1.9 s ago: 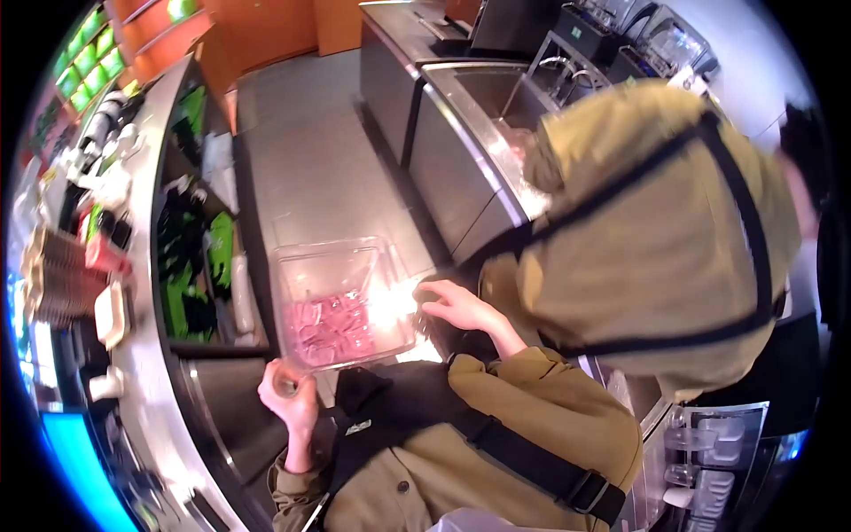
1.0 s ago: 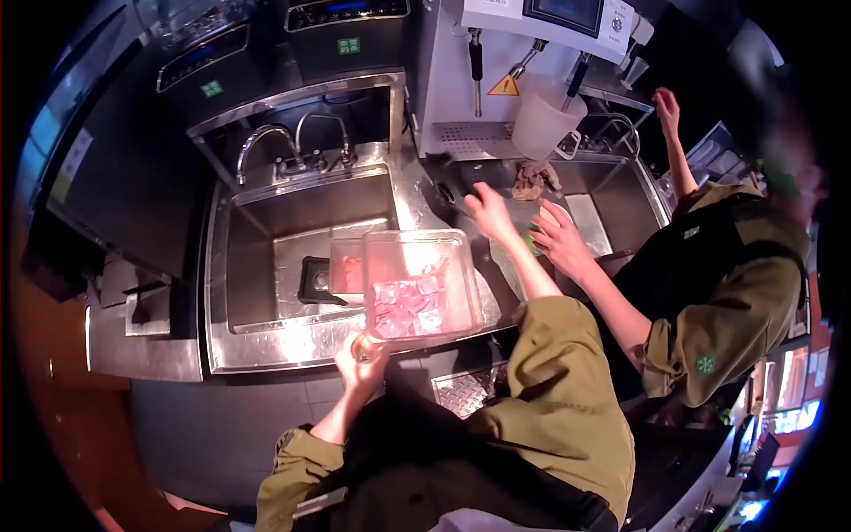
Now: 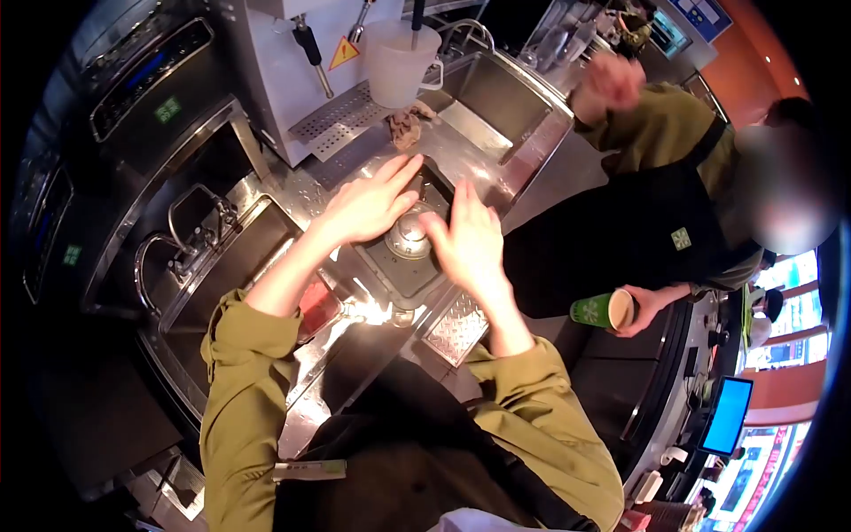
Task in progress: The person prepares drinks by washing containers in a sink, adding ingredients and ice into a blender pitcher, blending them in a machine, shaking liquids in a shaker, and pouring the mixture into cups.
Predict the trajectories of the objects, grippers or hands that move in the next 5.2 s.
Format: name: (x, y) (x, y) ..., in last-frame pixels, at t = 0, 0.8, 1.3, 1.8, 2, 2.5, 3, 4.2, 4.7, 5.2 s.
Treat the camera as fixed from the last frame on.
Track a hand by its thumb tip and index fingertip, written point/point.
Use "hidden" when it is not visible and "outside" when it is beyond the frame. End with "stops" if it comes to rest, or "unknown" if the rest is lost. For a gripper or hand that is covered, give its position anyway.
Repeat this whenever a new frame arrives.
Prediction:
clear blender pitcher: (402, 266) (295, 236) (129, 111) hidden hidden hidden hidden hidden hidden hidden
black blender pitcher lid: (407, 237) (226, 180) (104, 32) hidden hidden hidden hidden hidden hidden hidden
right hand: (430, 222)/(471, 183) (379, 247)/(390, 236) unknown

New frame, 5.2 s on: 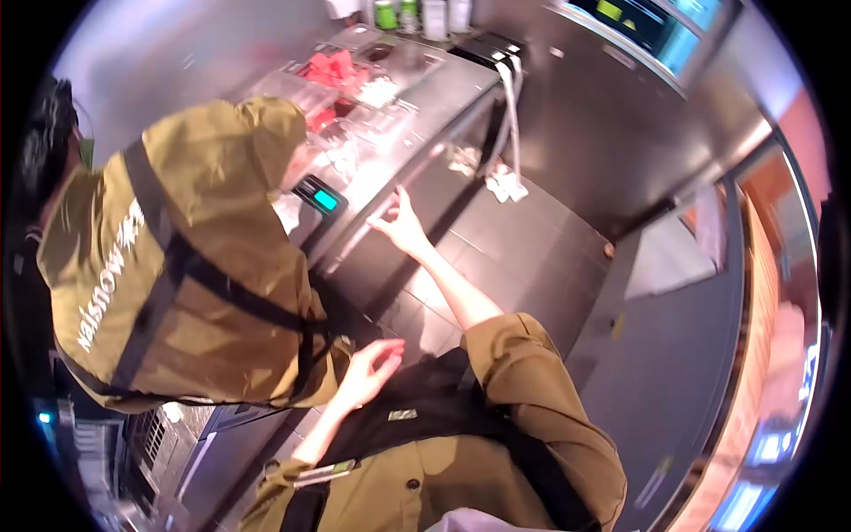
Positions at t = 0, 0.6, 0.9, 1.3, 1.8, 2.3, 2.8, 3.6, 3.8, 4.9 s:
clear plastic serving cup: hidden (392, 220) (283, 522) outside hidden outside stops
left hand: (398, 360)/(400, 345) (378, 401)/(369, 393) outside outside unknown
right hand: (369, 223)/(397, 189) (392, 252)/(380, 208) outside/(267, 510) outside unknown

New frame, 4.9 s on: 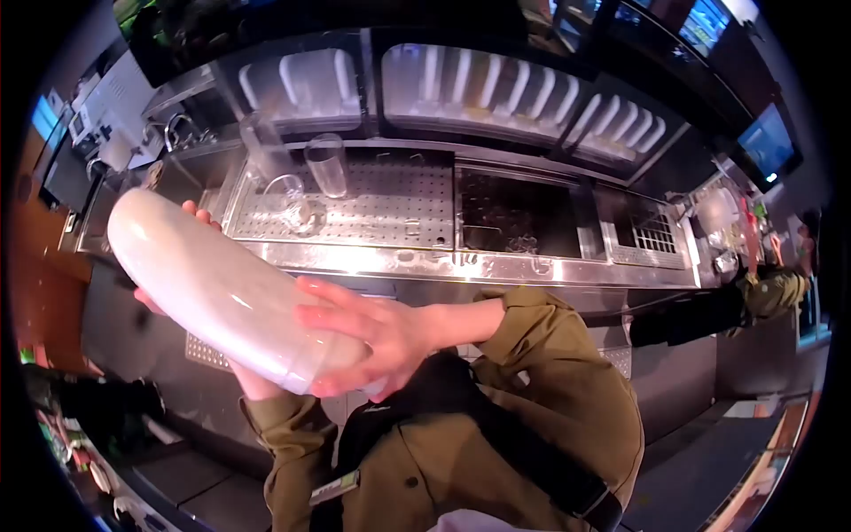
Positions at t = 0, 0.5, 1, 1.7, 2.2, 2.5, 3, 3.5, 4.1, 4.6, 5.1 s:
clear shaker body: (202, 277) (205, 271) (205, 254) (193, 288) (207, 283) (205, 288) (281, 244) (326, 316) (261, 260) (259, 223) (273, 214)
domed shaker strainer lid: (316, 348) (300, 351) (275, 324) (283, 361) (293, 363) (295, 369) (303, 240) (306, 295) (259, 213) (270, 178) (271, 152)
small clear shaker cap: hidden hidden hidden hidden (311, 401) (318, 407) (309, 261) (274, 256) (316, 220) (336, 204) (336, 204)
left hand: (171, 220)/(157, 184) (140, 244)/(151, 208) (140, 256)/(154, 225) (141, 272)/(154, 233) (167, 253)/(165, 228) (151, 276)/(162, 233) (243, 267)/(270, 251) (324, 358)/(272, 297) (247, 264)/(224, 221) (238, 223)/(236, 173) (242, 222)/(236, 171)
right hand: (343, 383)/(308, 371) (326, 397)/(271, 364) (310, 430)/(258, 396) (302, 422)/(253, 406) (307, 409)/(259, 399) (311, 414)/(260, 394) (297, 284)/(279, 232) (258, 307)/(286, 263) (307, 205)/(310, 173) (269, 156)/(272, 152) (266, 130)/(272, 128)

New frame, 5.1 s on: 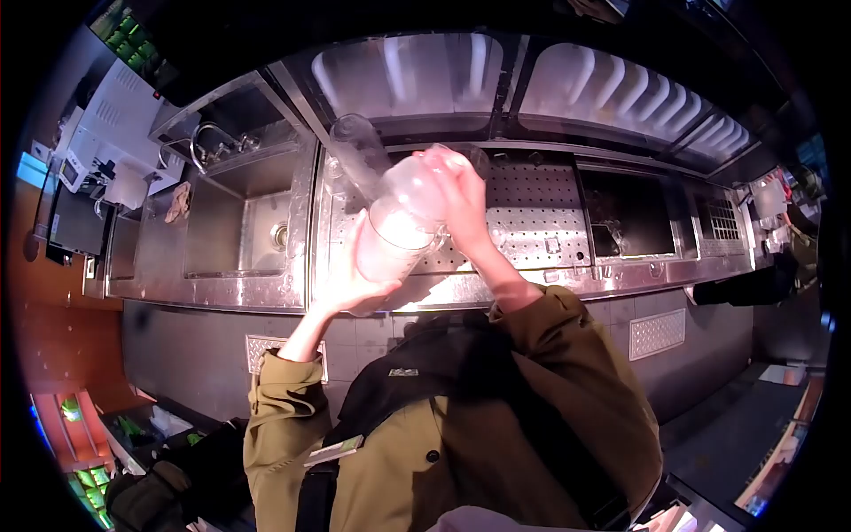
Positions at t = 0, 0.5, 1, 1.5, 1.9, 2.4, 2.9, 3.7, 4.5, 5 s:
clear plastic serving cup: (421, 231) (421, 231) (421, 231) (421, 231) (421, 231) (421, 231) (414, 227) (403, 230) (391, 231) (388, 232)
clear shaker body: (391, 243) (370, 241) (367, 239) (360, 238) (366, 256) (339, 251) (291, 249) (275, 209) (268, 206) (267, 203)
domed shaker strainer lid: (419, 184) (437, 209) (439, 207) (437, 207) (397, 219) (377, 219) (367, 234) (369, 219) (361, 220) (358, 216)
left hand: (400, 289)/(359, 211) (360, 281)/(366, 207) (350, 277)/(363, 206) (347, 277)/(355, 200) (374, 290)/(347, 211) (341, 287)/(336, 213) (320, 272)/(358, 216) (297, 245)/(375, 204) (292, 232)/(367, 203) (288, 236)/(363, 199)
right hand: (435, 162)/(428, 153) (464, 190)/(454, 188) (471, 192)/(460, 189) (464, 192)/(452, 189) (414, 208)/(414, 190) (445, 234)/(464, 194) (409, 256)/(442, 203) (402, 256)/(428, 209) (398, 260)/(418, 218) (395, 262)/(420, 214)

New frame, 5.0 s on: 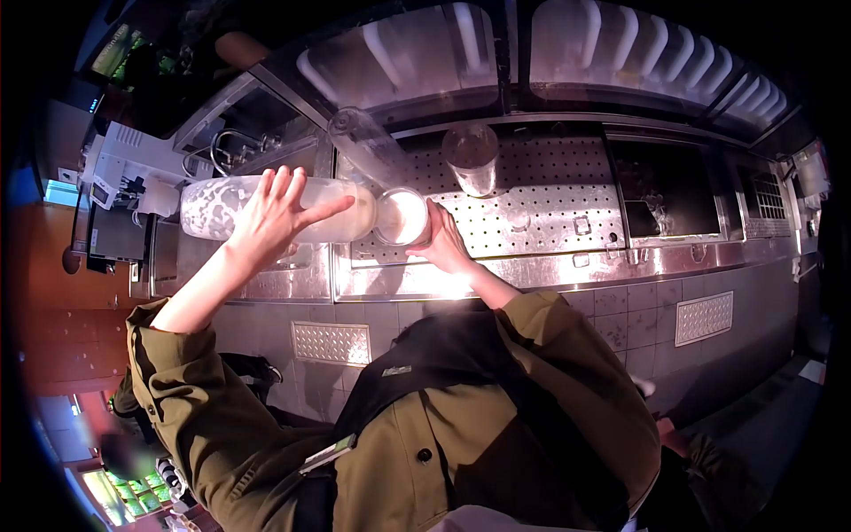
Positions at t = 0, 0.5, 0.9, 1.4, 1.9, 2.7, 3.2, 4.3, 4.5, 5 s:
clear plastic serving cup: (404, 219) (403, 219) (400, 219) (403, 218) (400, 218) (310, 283) (239, 483) outside stops
clear shaker body: (259, 209) (254, 211) (250, 213) (256, 228) (278, 255) (278, 391) (309, 515) (276, 529) (271, 529) (208, 450)
domed shaker strainer lid: (351, 211) (347, 211) (346, 212) (345, 216) (343, 225) (268, 371) (301, 499) (281, 522) (272, 518) (197, 430)
left hand: (288, 236)/(350, 194) (280, 240)/(337, 193) (277, 245)/(334, 194) (286, 257)/(324, 199) (301, 280)/(302, 220) (302, 392)/(261, 403) (323, 513)/(309, 526) (272, 524)/outside (269, 524)/outside (222, 456)/(206, 452)
right hand: (410, 251)/(433, 199) (405, 257)/(435, 190) (400, 255)/(431, 187) (395, 251)/(423, 190) (390, 246)/(414, 191) (323, 314)/(306, 254) (252, 491)/(227, 472) outside outside/(247, 528) (189, 444)/(186, 434)

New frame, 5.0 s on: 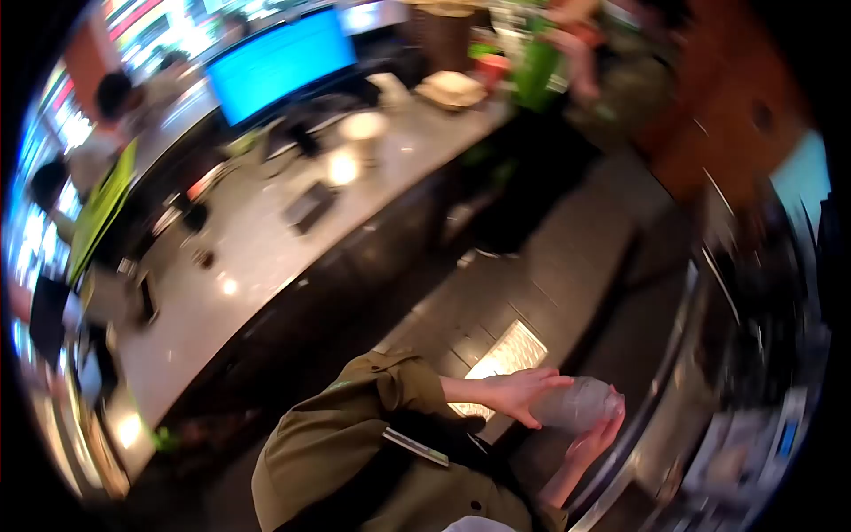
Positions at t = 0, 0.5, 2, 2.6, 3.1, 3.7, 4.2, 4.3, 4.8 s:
clear shaker body: (565, 404) (660, 522) (627, 515) outside outside outside outside outside outside
domed shaker strainer lid: (600, 403) outside outside outside outside outside outside outside outside
left hand: (534, 423)/(569, 381) (663, 529)/(681, 502) (632, 518)/(619, 522) outside outside outside/(636, 526) outside outside outside
right hand: (607, 416)/(619, 396) outside outside outside outside outside outside outside unknown

